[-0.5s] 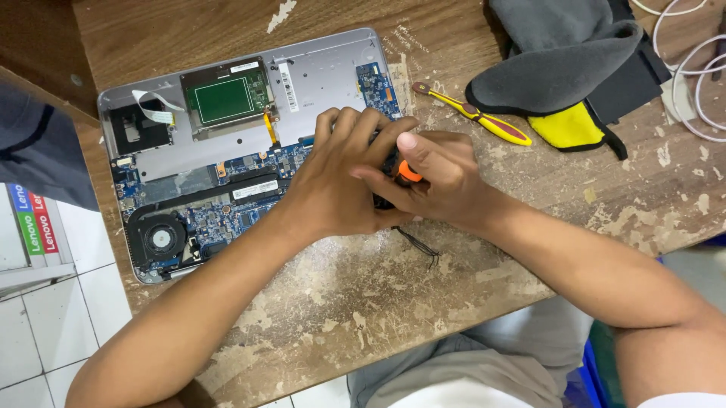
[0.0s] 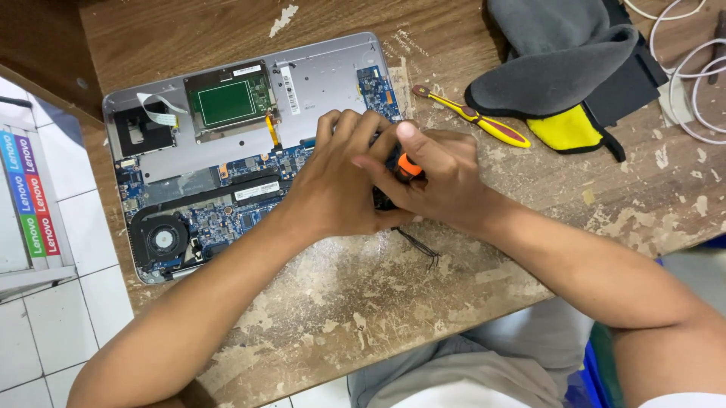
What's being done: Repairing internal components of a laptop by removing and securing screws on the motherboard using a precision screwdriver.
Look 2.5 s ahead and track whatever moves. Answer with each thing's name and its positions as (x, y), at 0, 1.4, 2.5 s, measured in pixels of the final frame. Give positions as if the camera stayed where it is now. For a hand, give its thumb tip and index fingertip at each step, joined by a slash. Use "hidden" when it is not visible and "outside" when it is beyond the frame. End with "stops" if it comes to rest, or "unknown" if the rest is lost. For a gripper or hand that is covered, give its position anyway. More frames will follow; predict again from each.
orange and black precision screwdriver: (408, 165) (417, 163) (425, 174)
left hand: (414, 220)/(401, 142) (423, 224)/(404, 105) (411, 222)/(441, 156)
right hand: (359, 163)/(400, 121) (377, 190)/(416, 181) (388, 170)/(414, 192)

